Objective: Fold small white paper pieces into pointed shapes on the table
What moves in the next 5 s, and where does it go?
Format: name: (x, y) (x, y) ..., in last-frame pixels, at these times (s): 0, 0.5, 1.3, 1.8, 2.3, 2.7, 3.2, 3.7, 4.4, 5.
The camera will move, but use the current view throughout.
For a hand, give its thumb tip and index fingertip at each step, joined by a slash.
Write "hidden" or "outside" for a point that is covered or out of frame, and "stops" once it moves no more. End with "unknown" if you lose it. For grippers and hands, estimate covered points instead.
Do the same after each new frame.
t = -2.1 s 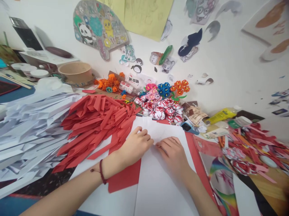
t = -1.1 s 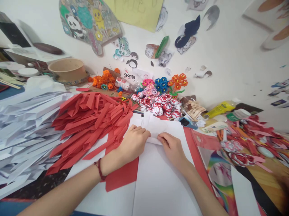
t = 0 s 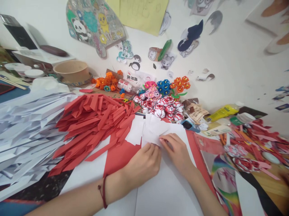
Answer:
small white paper piece: (156, 142) (155, 142) (158, 141) (158, 141) (159, 141) (163, 148) (163, 147) (162, 148) (162, 146) (162, 150)
left hand: (156, 157)/(161, 149) (156, 158)/(159, 152) (158, 160)/(163, 151) (157, 158)/(162, 148) (162, 163)/(163, 149) (162, 163)/(163, 149) (162, 162)/(163, 148) (155, 165)/(163, 152) (157, 150)/(161, 143) (156, 151)/(155, 154)
right hand: (162, 141)/(160, 141) (160, 149)/(158, 142) (165, 145)/(162, 149) (163, 144)/(163, 146) (164, 145)/(162, 143) (170, 163)/(165, 152) (172, 165)/(165, 152) (172, 166)/(165, 153) (173, 166)/(165, 152) (169, 156)/(162, 154)

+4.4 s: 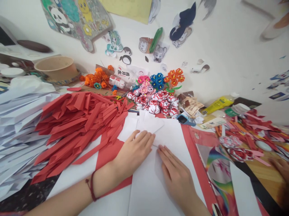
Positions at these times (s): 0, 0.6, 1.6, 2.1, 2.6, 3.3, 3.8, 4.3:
left hand: (150, 148)/(155, 140) (149, 149)/(148, 152) (147, 141)/(143, 141) (144, 139)/(138, 143) (142, 139)/(138, 144) (153, 156)/(158, 152) (152, 155)/(159, 148) (151, 154)/(158, 147)
right hand: (167, 163)/(158, 149) (163, 153)/(156, 152) (161, 145)/(165, 150) (163, 145)/(166, 149) (164, 145)/(167, 149) (165, 145)/(169, 150) (166, 142)/(167, 147) (164, 144)/(167, 145)

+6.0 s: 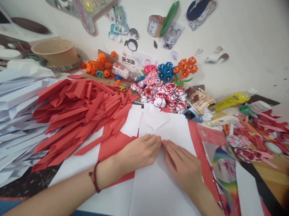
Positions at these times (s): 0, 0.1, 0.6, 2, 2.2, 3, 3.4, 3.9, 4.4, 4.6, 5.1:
small white paper piece: (161, 139) (161, 139) (162, 139) (162, 139) (162, 139) (156, 138) (153, 138) (151, 138) (154, 139) (157, 140) (162, 140)
left hand: (156, 150)/(161, 144) (156, 150)/(161, 144) (156, 149)/(161, 143) (155, 149)/(160, 145) (156, 150)/(159, 145) (149, 167)/(156, 153) (147, 169)/(153, 153) (142, 158)/(145, 151) (144, 154)/(152, 142) (144, 151)/(150, 144) (148, 148)/(151, 149)
right hand: (169, 151)/(164, 144) (169, 151)/(164, 144) (170, 150)/(164, 143) (170, 151)/(164, 143) (169, 151)/(164, 142) (161, 152)/(158, 141) (161, 152)/(157, 141) (162, 153)/(156, 140) (163, 151)/(156, 141) (167, 149)/(164, 142) (170, 147)/(169, 146)

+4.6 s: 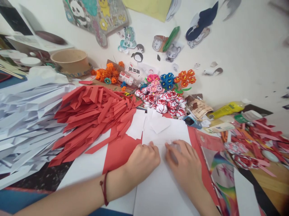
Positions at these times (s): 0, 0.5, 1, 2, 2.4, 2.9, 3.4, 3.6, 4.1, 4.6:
small white paper piece: (159, 143) (164, 143) (167, 133) (158, 132) (160, 135) (164, 129) (162, 132) (164, 128) (160, 137) (156, 142)
left hand: (148, 152)/(153, 146) (152, 149)/(154, 151) (154, 142)/(154, 143) (155, 130)/(155, 133) (160, 131)/(156, 136) (165, 141)/(162, 132) (159, 133)/(162, 132) (160, 130)/(162, 127) (158, 129)/(149, 138) (154, 129)/(151, 132)
right hand: (169, 151)/(166, 145) (172, 149)/(171, 149) (176, 128)/(176, 128) (167, 125)/(162, 135) (164, 130)/(156, 128) (167, 130)/(160, 127) (167, 125)/(158, 125) (172, 123)/(162, 124) (164, 126)/(163, 135) (159, 131)/(163, 139)

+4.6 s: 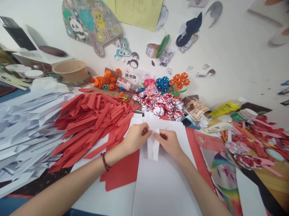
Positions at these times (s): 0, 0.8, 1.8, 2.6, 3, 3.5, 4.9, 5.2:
left hand: (151, 131)/(148, 135) (147, 133)/(146, 137) (148, 132)/(149, 132) (149, 134)/(148, 138) (150, 135)/(149, 138) (150, 136)/(150, 137) (149, 137)/(147, 139) (148, 138)/(147, 139)
right hand: (155, 134)/(160, 141) (155, 133)/(155, 136) (157, 133)/(155, 133) (157, 138)/(155, 140) (157, 139)/(156, 139) (157, 140)/(155, 138) stops

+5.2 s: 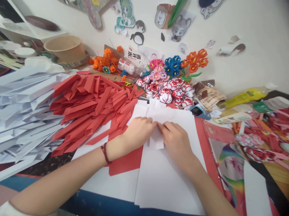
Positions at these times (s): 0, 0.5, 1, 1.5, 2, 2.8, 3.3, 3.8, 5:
small white paper piece: (156, 137) (156, 137) (157, 135) (157, 135) (158, 136) (158, 135) (158, 136) (165, 124) (157, 136)
left hand: (153, 126)/(151, 128) (153, 127)/(151, 129) (151, 126)/(153, 127) (152, 126)/(152, 127) (151, 129)/(155, 125) (152, 127)/(147, 132) (157, 122)/(155, 126) (160, 118)/(156, 123) (155, 121)/(152, 126)
right hand: (164, 129)/(159, 127) (165, 129)/(159, 126) (167, 131)/(159, 122) (169, 131)/(160, 121) (170, 132)/(160, 121) (169, 134)/(164, 132) (167, 125)/(165, 120) (176, 119)/(178, 129) (162, 123)/(163, 130)

